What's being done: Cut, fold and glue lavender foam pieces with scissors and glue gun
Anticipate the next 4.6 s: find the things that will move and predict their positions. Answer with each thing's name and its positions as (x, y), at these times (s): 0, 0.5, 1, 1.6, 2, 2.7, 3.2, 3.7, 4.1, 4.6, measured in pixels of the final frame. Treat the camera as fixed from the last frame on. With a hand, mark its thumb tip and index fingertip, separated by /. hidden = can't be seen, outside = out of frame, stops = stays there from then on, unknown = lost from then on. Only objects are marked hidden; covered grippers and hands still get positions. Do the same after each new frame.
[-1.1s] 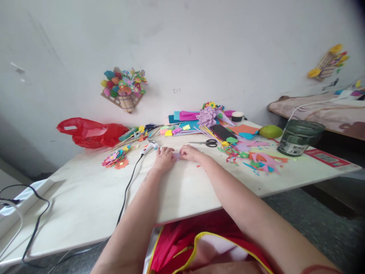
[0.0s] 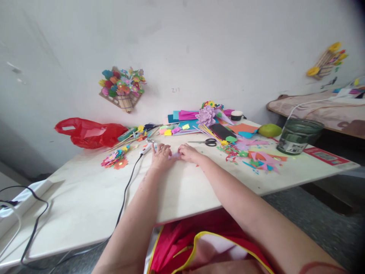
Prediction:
right hand: (178, 158)/(180, 159) (182, 159)/(182, 159) (180, 158)/(181, 159) (182, 157)/(183, 157) (184, 157)/(187, 157) (182, 157)/(183, 158) (182, 156)/(184, 155) (185, 155)/(187, 155) (186, 155)/(187, 150) (179, 156)/(179, 146)

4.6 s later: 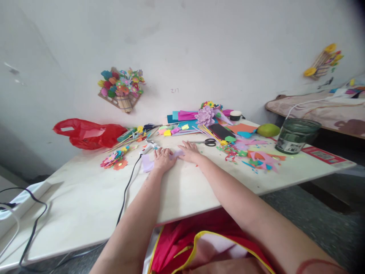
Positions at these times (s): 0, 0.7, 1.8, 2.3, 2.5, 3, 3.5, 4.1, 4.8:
left hand: (176, 158)/(173, 155) (172, 159)/(169, 156) (171, 157)/(167, 152) (171, 157)/(165, 153) (170, 157)/(165, 153) (164, 153)/(163, 151) (166, 156)/(166, 157) (172, 160)/(171, 158) (171, 159)/(170, 158)

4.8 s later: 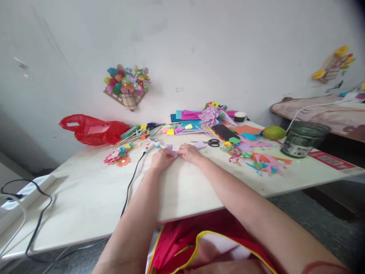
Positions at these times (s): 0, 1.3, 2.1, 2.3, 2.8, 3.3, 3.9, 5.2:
left hand: (174, 157)/(173, 157) (171, 158)/(169, 159) (171, 159)/(168, 160) (171, 158)/(168, 161) (174, 157)/(170, 159) (172, 157)/(170, 160) (174, 157)/(168, 148) (172, 156)/(167, 147)
right hand: (179, 155)/(178, 156) (178, 156)/(179, 156) (176, 156)/(180, 156) (176, 156)/(180, 156) (175, 156)/(180, 157) (175, 156)/(180, 157) (175, 157)/(180, 157) (182, 152)/(181, 145)

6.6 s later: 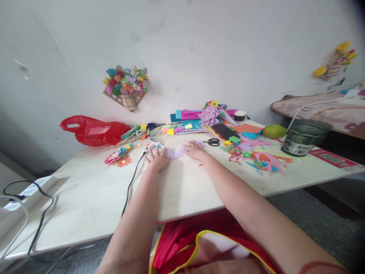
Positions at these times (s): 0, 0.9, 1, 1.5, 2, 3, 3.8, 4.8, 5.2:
left hand: (170, 158)/(165, 149) (175, 153)/(176, 152) (174, 155)/(176, 153) (171, 156)/(171, 151) (172, 156)/(171, 153) (172, 157)/(172, 156) stops
right hand: (184, 151)/(183, 145) (180, 153)/(180, 149) (181, 153)/(180, 149) (179, 154)/(178, 153) (179, 155)/(179, 157) (179, 155)/(178, 157) (179, 154)/(179, 155) (179, 155)/(182, 155) (178, 154)/(182, 155)

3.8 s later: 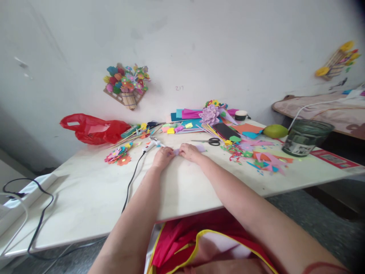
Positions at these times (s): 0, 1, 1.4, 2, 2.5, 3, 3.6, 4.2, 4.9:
left hand: (173, 155)/(174, 155) (174, 155)/(173, 157) (174, 155)/(173, 157) (174, 155)/(172, 157) (172, 155)/(171, 153) (175, 154)/(172, 151) (176, 154)/(174, 151) (178, 154)/(177, 150) (178, 155)/(178, 149)

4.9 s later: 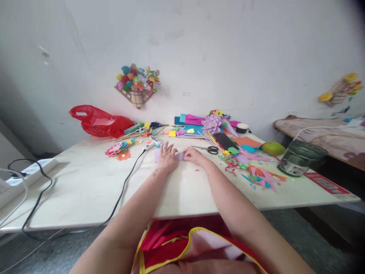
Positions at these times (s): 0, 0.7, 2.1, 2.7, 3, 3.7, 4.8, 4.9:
left hand: (176, 157)/(177, 152) (178, 158)/(178, 152) (181, 158)/(177, 152) (181, 158)/(176, 152) (181, 158)/(176, 152) (181, 158)/(176, 151) (171, 158)/(167, 149) (171, 158)/(164, 147)
right hand: (184, 159)/(185, 161) (184, 160)/(186, 161) (189, 159)/(189, 155) (191, 159)/(192, 156) (191, 159)/(194, 157) (191, 159)/(195, 146) stops

